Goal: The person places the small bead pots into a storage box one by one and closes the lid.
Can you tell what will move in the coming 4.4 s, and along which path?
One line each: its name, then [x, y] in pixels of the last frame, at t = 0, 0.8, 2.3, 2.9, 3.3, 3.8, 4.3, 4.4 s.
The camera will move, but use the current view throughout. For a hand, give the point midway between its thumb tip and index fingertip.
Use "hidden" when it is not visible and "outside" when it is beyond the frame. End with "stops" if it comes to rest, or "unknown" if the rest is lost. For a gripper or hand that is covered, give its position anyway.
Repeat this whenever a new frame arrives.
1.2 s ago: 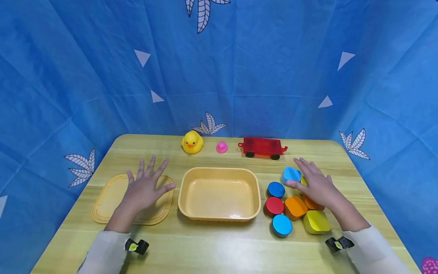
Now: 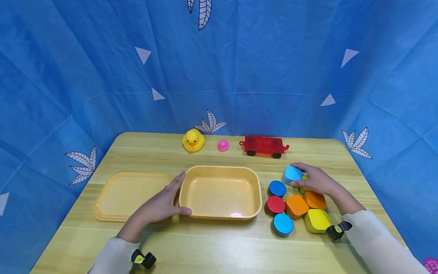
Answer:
light blue square pot: [292, 176] [291, 170] [208, 179] [199, 182] stops
right hand: [290, 173] [289, 168] [207, 178] [199, 181] [198, 182] [201, 180] [215, 178] [218, 178]

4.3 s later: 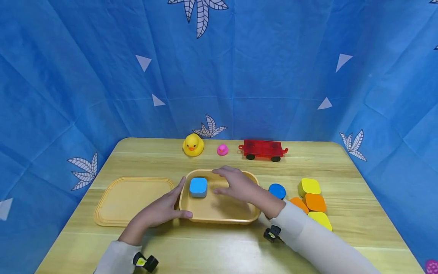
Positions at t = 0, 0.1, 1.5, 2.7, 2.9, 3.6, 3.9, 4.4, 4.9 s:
yellow square pot: [309, 187] [309, 187] [309, 187] [307, 182] [307, 180] [292, 173] [277, 172] [251, 176] [229, 181]
right hand: [215, 181] [217, 181] [291, 174] [301, 180] [301, 178] [286, 170] [272, 169] [249, 173] [229, 179]

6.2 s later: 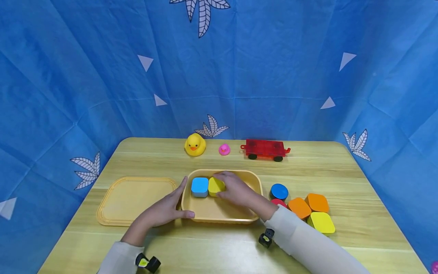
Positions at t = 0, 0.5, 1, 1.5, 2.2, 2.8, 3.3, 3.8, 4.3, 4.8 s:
right hand: [216, 184] [216, 184] [217, 184] [224, 183] [243, 183] [265, 182] [276, 187] [277, 191] [276, 192] [276, 187]

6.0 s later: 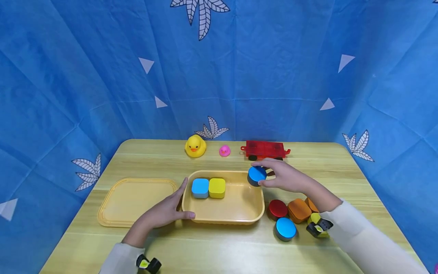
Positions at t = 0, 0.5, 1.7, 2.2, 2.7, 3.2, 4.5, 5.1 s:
dark blue round pot: [257, 176] [241, 180] [234, 188] stops
right hand: [256, 173] [241, 177] [232, 186] [232, 186] [232, 185] [237, 182] [273, 192] [274, 204]

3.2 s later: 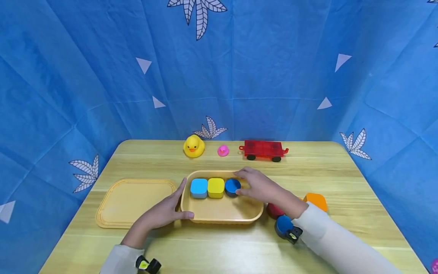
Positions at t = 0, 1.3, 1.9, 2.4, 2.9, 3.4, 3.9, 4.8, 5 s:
red round pot: [274, 211] [274, 211] [276, 207] [276, 207] [278, 200] [277, 186] [267, 178] [249, 183] [248, 185]
right hand: [236, 182] [271, 191] [272, 204] [272, 204] [274, 197] [274, 183] [264, 175] [247, 181] [246, 182]

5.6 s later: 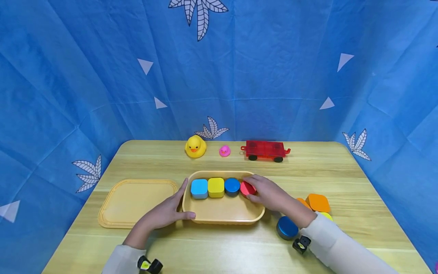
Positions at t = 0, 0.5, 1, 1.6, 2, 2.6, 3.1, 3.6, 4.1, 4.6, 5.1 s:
bright blue round pot: [287, 228] [287, 228] [287, 228] [287, 228] [287, 228] [287, 228] [288, 227] [287, 227] [286, 225] [283, 215] [266, 195]
right hand: [246, 187] [246, 186] [250, 184] [263, 188] [275, 199] [280, 213] [280, 225] [280, 226] [280, 224] [278, 213] [262, 194]

